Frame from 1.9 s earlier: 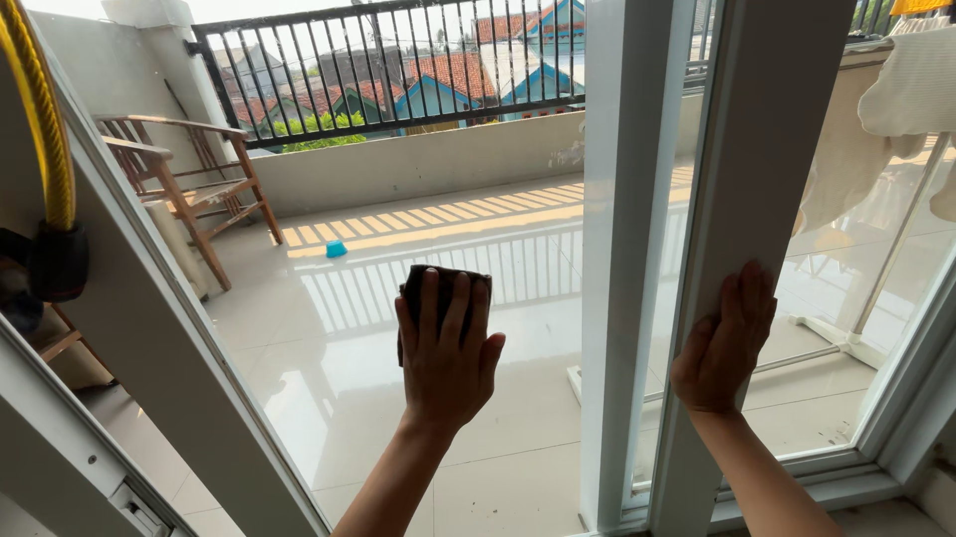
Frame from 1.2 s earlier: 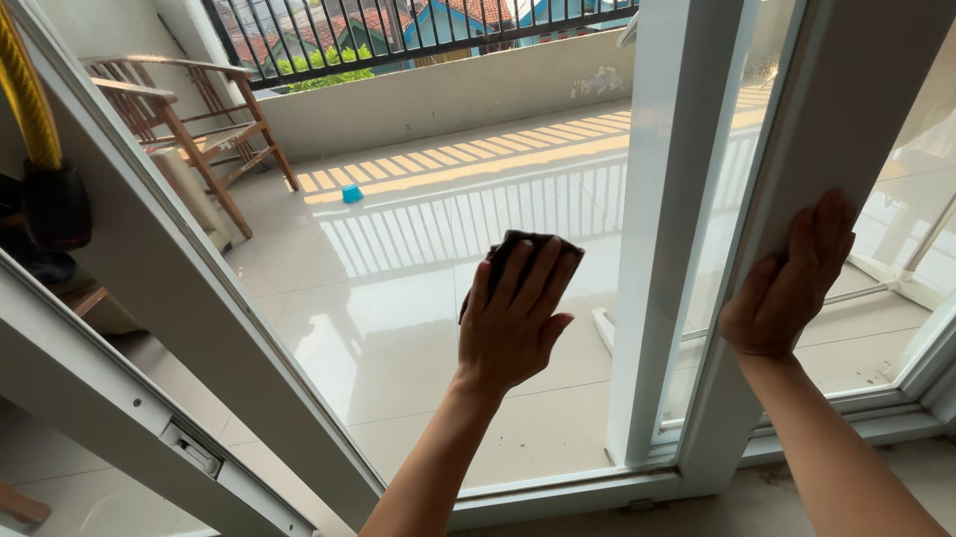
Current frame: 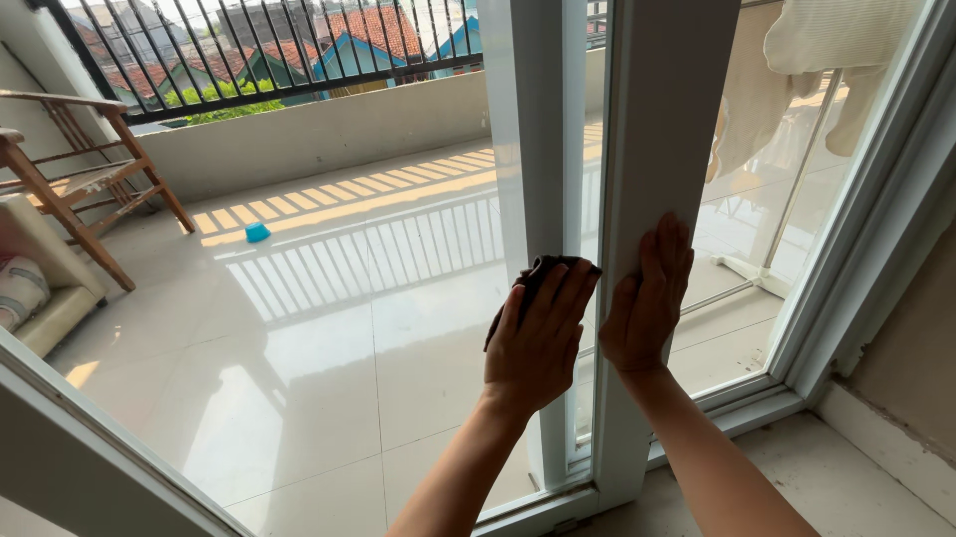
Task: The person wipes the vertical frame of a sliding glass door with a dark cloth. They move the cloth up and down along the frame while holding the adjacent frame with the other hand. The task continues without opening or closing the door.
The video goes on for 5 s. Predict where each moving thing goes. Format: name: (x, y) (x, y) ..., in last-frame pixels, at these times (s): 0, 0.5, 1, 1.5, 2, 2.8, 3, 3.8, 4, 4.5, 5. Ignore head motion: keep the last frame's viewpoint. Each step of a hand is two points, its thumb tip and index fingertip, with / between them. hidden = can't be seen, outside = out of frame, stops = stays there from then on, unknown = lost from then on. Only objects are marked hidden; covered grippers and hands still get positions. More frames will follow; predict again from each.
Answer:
dark brown cloth: (539, 291) (356, 359) (201, 374) (537, 273) (475, 348) (320, 273) (462, 257) (312, 400) (195, 415) (430, 243) (567, 336)
left hand: (574, 323)/(590, 272) (393, 395)/(396, 353) (277, 384)/(231, 343) (572, 302)/(573, 252) (500, 387)/(512, 346) (390, 303)/(355, 248) (510, 293)/(504, 236) (358, 429)/(348, 384) (265, 430)/(223, 387) (485, 279)/(471, 220) (585, 371)/(606, 330)
right hand: (633, 275)/(650, 232) (639, 281)/(656, 234) (634, 287)/(653, 240) (632, 283)/(650, 238) (643, 287)/(662, 240) (648, 288)/(667, 241) (649, 285)/(666, 240) (653, 290)/(672, 245) (648, 295)/(666, 249) (642, 292)/(657, 249) (641, 297)/(652, 254)

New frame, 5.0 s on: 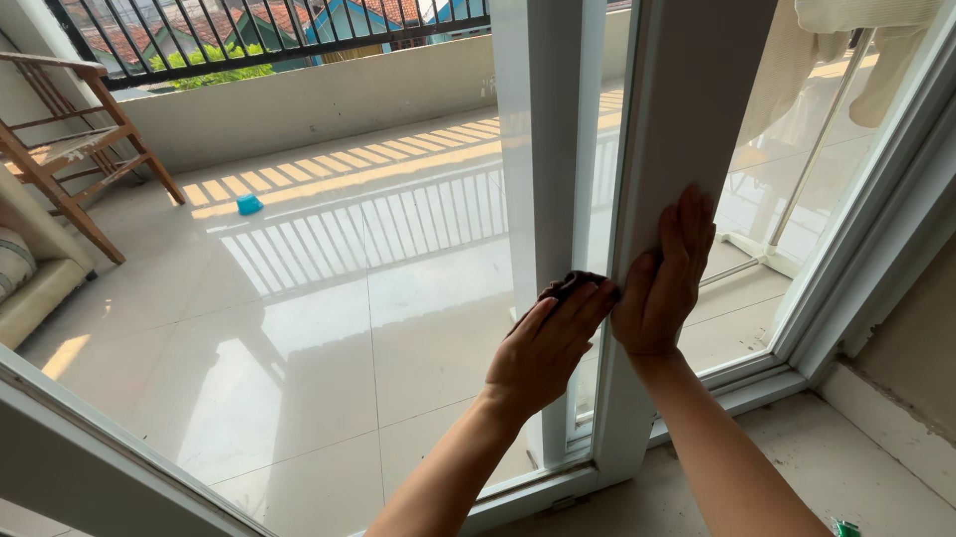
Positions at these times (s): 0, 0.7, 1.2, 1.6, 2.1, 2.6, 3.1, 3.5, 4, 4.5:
dark brown cloth: (569, 295) (353, 349) (368, 321) (264, 376) (428, 365) (305, 439) (564, 340) (365, 429) (545, 301) (739, 279)
left hand: (586, 332)/(610, 289) (389, 394)/(385, 337) (244, 419)/(196, 378) (181, 433)/(131, 390) (175, 435)/(141, 391) (185, 431)/(157, 386) (174, 444)/(130, 408) (169, 451)/(121, 413) (170, 442)/(120, 410) (371, 335)/(344, 284)
right hand: (651, 253)/(665, 207) (636, 282)/(671, 236) (371, 353)/(324, 324) (261, 426)/(215, 398) (442, 379)/(391, 372) (305, 463)/(254, 450) (556, 355)/(567, 313) (365, 454)/(344, 416) (547, 316)/(546, 277) (771, 274)/(761, 254)

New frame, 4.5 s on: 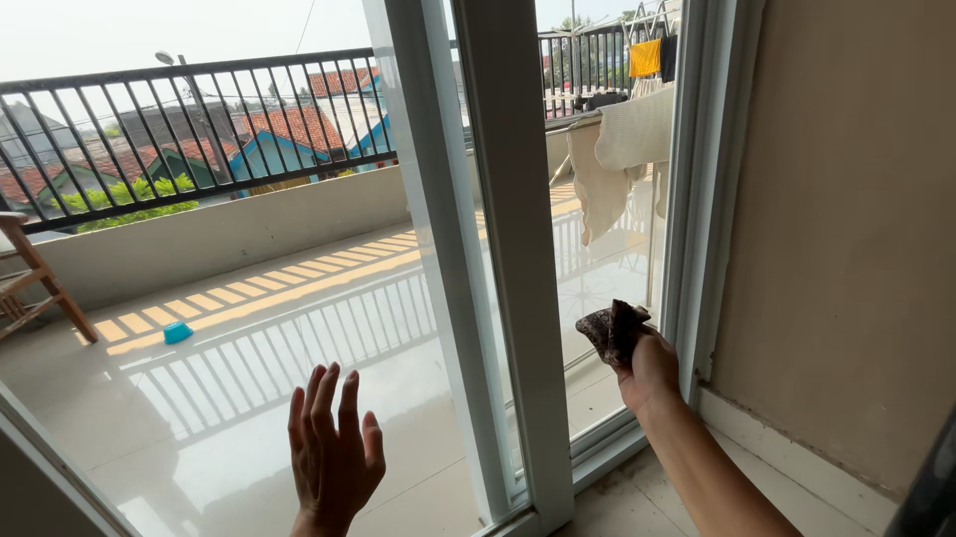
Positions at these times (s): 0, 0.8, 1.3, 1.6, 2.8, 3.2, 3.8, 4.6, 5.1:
dark brown cloth: (614, 331) (538, 145) outside outside (512, 15) (536, 229) (508, 5) (512, 78) (530, 199)
left hand: (369, 417)/(350, 377) (490, 161)/(482, 113) (498, 96)/(475, 34) (490, 102)/(471, 36) (464, 176)/(440, 129) (458, 179)/(436, 131) stops
right hand: (629, 324)/(622, 313) (534, 155)/(550, 102) outside outside (476, 33)/outside (502, 244)/(544, 188) (469, 22)/outside (477, 101)/(533, 37) (504, 224)/(545, 168)

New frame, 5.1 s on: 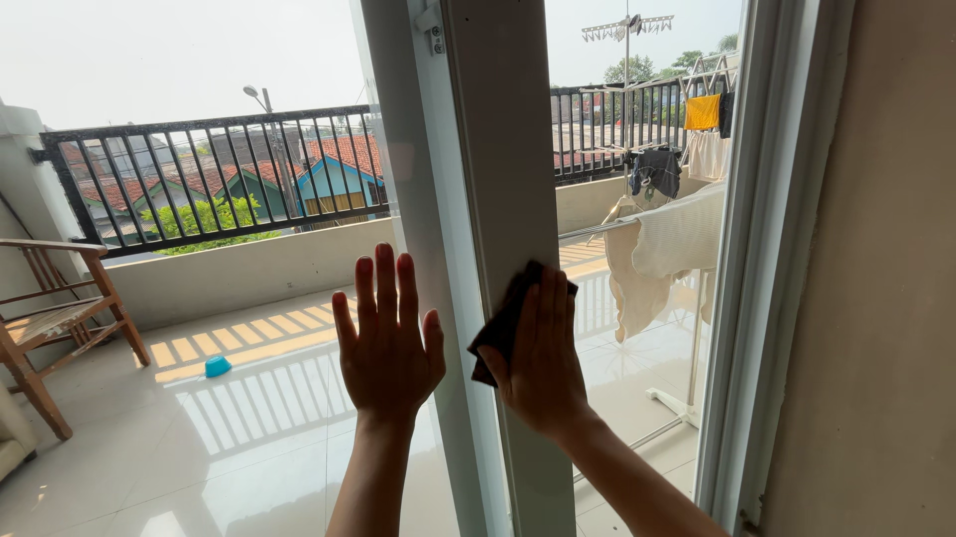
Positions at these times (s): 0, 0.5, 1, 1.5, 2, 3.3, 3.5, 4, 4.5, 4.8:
dark brown cloth: (517, 324) (511, 232) (506, 183) (516, 299) (505, 192) (515, 312) (526, 366) (424, 236) (306, 410) (450, 317)
left hand: (429, 307)/(403, 255) (432, 303)/(407, 249) (430, 308)/(407, 254) (433, 302)/(407, 249) (432, 302)/(406, 249) (470, 364)/(460, 304) (442, 381)/(431, 321) (352, 445)/(323, 383) (264, 514)/(220, 459) (345, 459)/(313, 402)
right hand: (485, 350)/(538, 288) (472, 252)/(534, 195) (466, 204)/(530, 140) (480, 316)/(551, 267) (464, 200)/(559, 155) (476, 340)/(544, 279) (494, 384)/(554, 323) (365, 268)/(414, 201) (292, 453)/(258, 411) (438, 342)/(427, 297)

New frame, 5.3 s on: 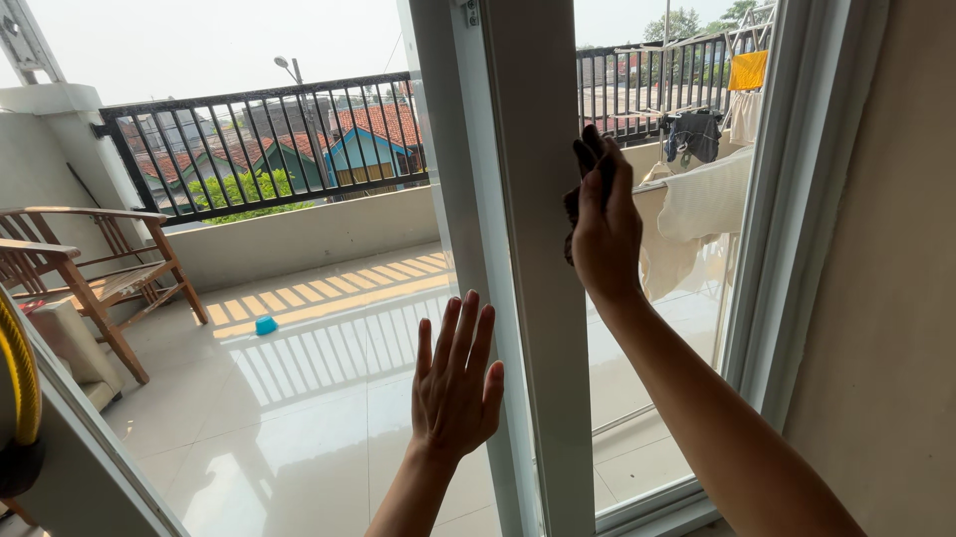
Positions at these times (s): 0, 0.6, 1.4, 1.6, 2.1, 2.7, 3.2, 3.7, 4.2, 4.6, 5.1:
dark brown cloth: (586, 186) (550, 176) (557, 257) (545, 208) (558, 320) (556, 317) (564, 271) (553, 190) (570, 365) (572, 284) (586, 521)
left hand: (495, 362)/(485, 307) (502, 354)/(493, 301) (467, 344)/(509, 277) (470, 347)/(506, 277) (484, 343)/(509, 280) (503, 338)/(498, 284) (499, 315)/(493, 264) stops
right hand: (595, 185)/(599, 147) (526, 196)/(546, 141) (534, 278)/(572, 233) (525, 231)/(565, 187) (540, 324)/(587, 287) (520, 337)/(547, 288) (526, 297)/(556, 248) (517, 213)/(556, 162) (533, 390)/(565, 343) (538, 305)/(583, 262) (560, 513)/(619, 502)

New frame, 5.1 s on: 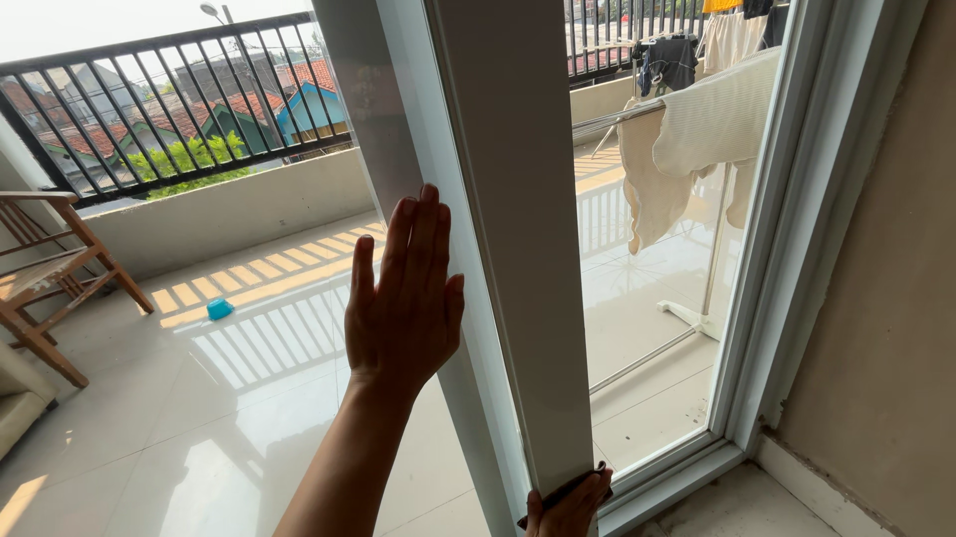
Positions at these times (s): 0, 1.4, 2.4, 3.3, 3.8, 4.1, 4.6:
dark brown cloth: (565, 495) outside hidden hidden hidden hidden hidden
left hand: (452, 273)/(439, 207) outside outside unknown
right hand: (536, 488)/(599, 472) outside unknown

